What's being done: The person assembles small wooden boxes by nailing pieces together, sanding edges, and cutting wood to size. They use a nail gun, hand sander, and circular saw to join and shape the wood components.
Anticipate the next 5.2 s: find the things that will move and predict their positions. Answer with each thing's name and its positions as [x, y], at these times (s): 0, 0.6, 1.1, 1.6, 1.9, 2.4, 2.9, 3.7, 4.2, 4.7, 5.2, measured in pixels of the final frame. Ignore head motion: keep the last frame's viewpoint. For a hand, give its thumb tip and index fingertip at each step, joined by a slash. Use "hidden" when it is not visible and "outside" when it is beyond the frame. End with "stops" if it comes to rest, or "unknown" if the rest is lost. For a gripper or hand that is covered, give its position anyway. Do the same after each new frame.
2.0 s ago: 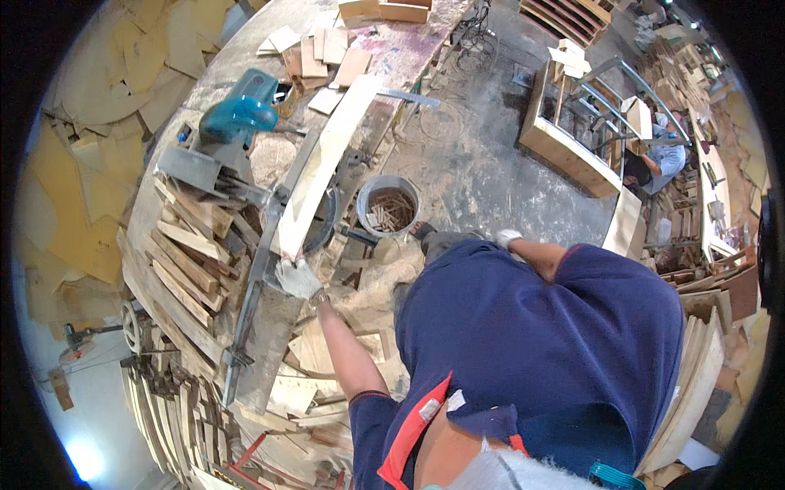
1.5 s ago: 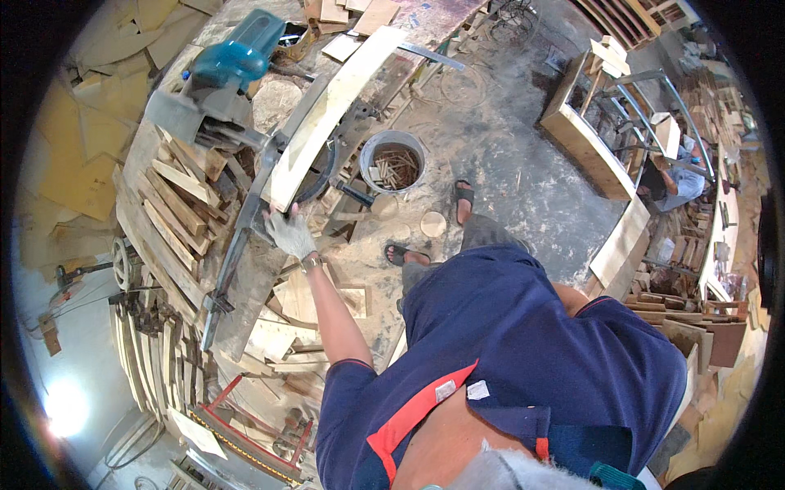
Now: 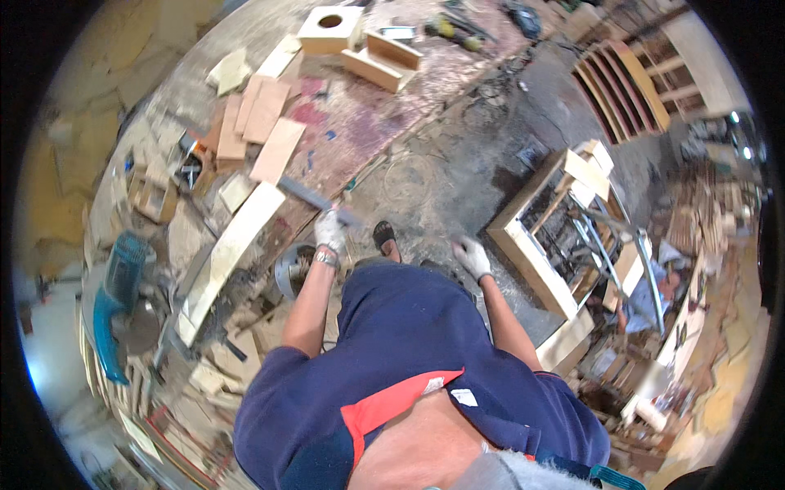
long steel ruler: [309, 197] [324, 149] [431, 135] [428, 97] [464, 119] [444, 100] [462, 95] [617, 45] [564, 34] [546, 40] [543, 42]
pinkish rectangular plywood panel: [278, 151] [278, 151] [278, 151] [299, 128] [333, 123] [303, 118] stops
left hand: [333, 203]/[338, 204] [385, 190]/[389, 189] [376, 161]/[381, 167] [303, 144]/[310, 147] [356, 141]/[362, 140] [338, 117]/[338, 118] [466, 106]/[470, 112] [394, 84]/[359, 81] [400, 74]/[372, 69] stops
right hand: [454, 244]/[455, 241] [350, 163]/[359, 165] [489, 155]/[497, 160] [469, 126]/[469, 125] [564, 124]/[570, 125] [566, 97]/[569, 100] [501, 110]/[511, 115] [657, 0]/outside [644, 6]/[637, 13] [614, 10]/[603, 13] [606, 11]/[598, 15]

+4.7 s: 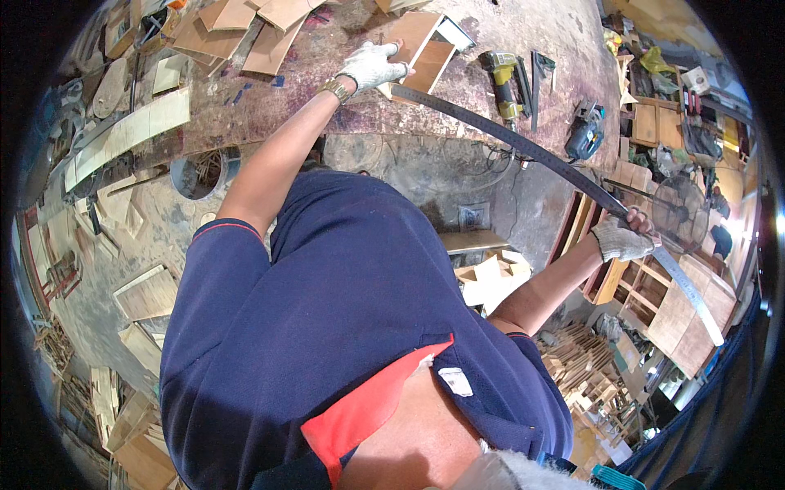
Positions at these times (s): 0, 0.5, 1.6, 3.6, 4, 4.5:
long steel ruler: [577, 179] [572, 177] [570, 174] [560, 177] stops
left hand: [411, 74]/[395, 43] [413, 76]/[396, 43] [415, 76]/[400, 41] [423, 86]/[409, 47] stops
right hand: [662, 243]/[649, 232] [655, 235]/[644, 227] [651, 226]/[640, 222] [635, 227]/[623, 224] stops

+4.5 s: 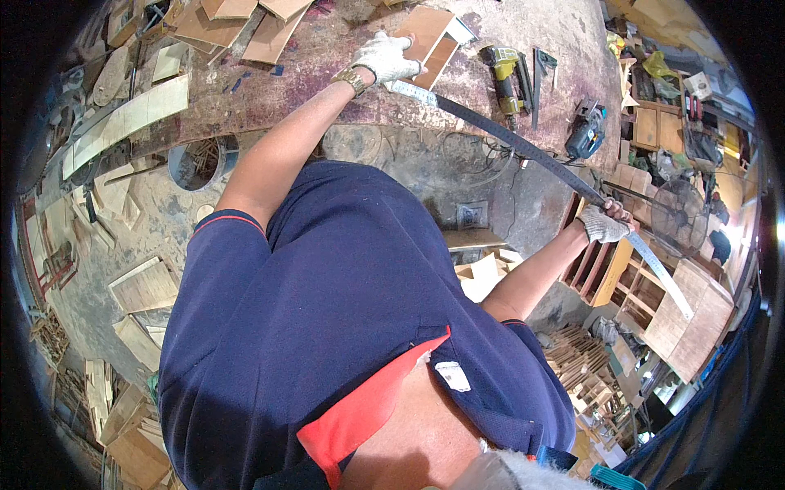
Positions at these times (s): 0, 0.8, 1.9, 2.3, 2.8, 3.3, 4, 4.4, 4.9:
long steel ruler: [558, 169] [572, 188] [489, 66] [497, 61] [467, 88] [447, 134] stops
open unfinished wooden box: [426, 47] [379, 62] [358, 71] stops
small pale square wood piece: [169, 62] [169, 62] [169, 62] [169, 62] [175, 43] [337, 139] [343, 120] [341, 117] [339, 115]
left hand: [422, 73]/[409, 36] [352, 77]/[344, 69] [210, 101]/[196, 101] [190, 64]/[171, 66] [187, 55]/[170, 47] [327, 158]/[334, 121] [334, 134]/[330, 121] [331, 130]/[321, 128] [322, 118]/[314, 103]
right hand: [635, 223]/[623, 219] [631, 274]/[625, 268] [490, 126]/[488, 115] [490, 84]/[484, 72] [482, 103]/[469, 99] [366, 143]/[354, 145] [366, 129]/[355, 131] [366, 116]/[357, 120] [356, 116]/[351, 126]

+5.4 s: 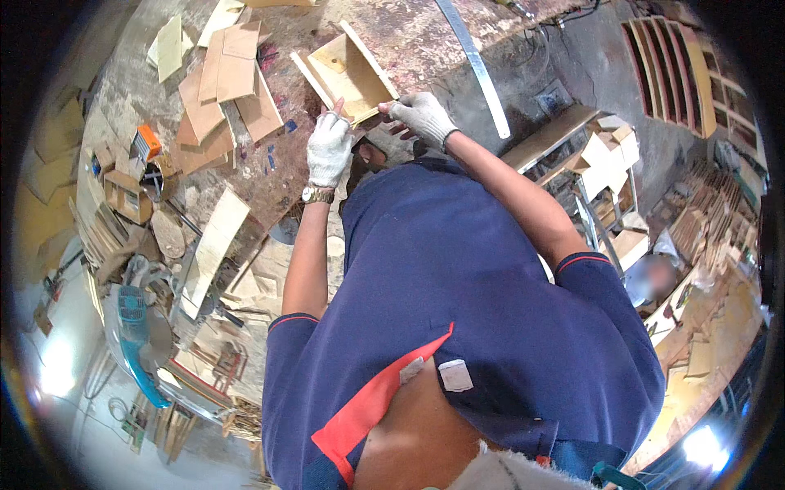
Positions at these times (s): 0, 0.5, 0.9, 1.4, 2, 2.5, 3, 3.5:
open unfinished wooden box: [345, 73] [339, 71] [334, 73] [328, 72] [330, 74] stops
left hand: [350, 133]/[346, 127] [378, 113]/[371, 103] [373, 111]/[364, 105] [368, 104]/[350, 112] [368, 104]/[357, 100] [359, 112]/[347, 88] [335, 132]/[337, 99] [335, 133]/[334, 120]
right hand: [381, 107]/[390, 117] [378, 109]/[382, 114] [371, 72]/[375, 81] [357, 87]/[363, 82] [371, 72]/[369, 81] [388, 90]/[368, 76] [384, 96]/[375, 84] [390, 97]/[376, 79]

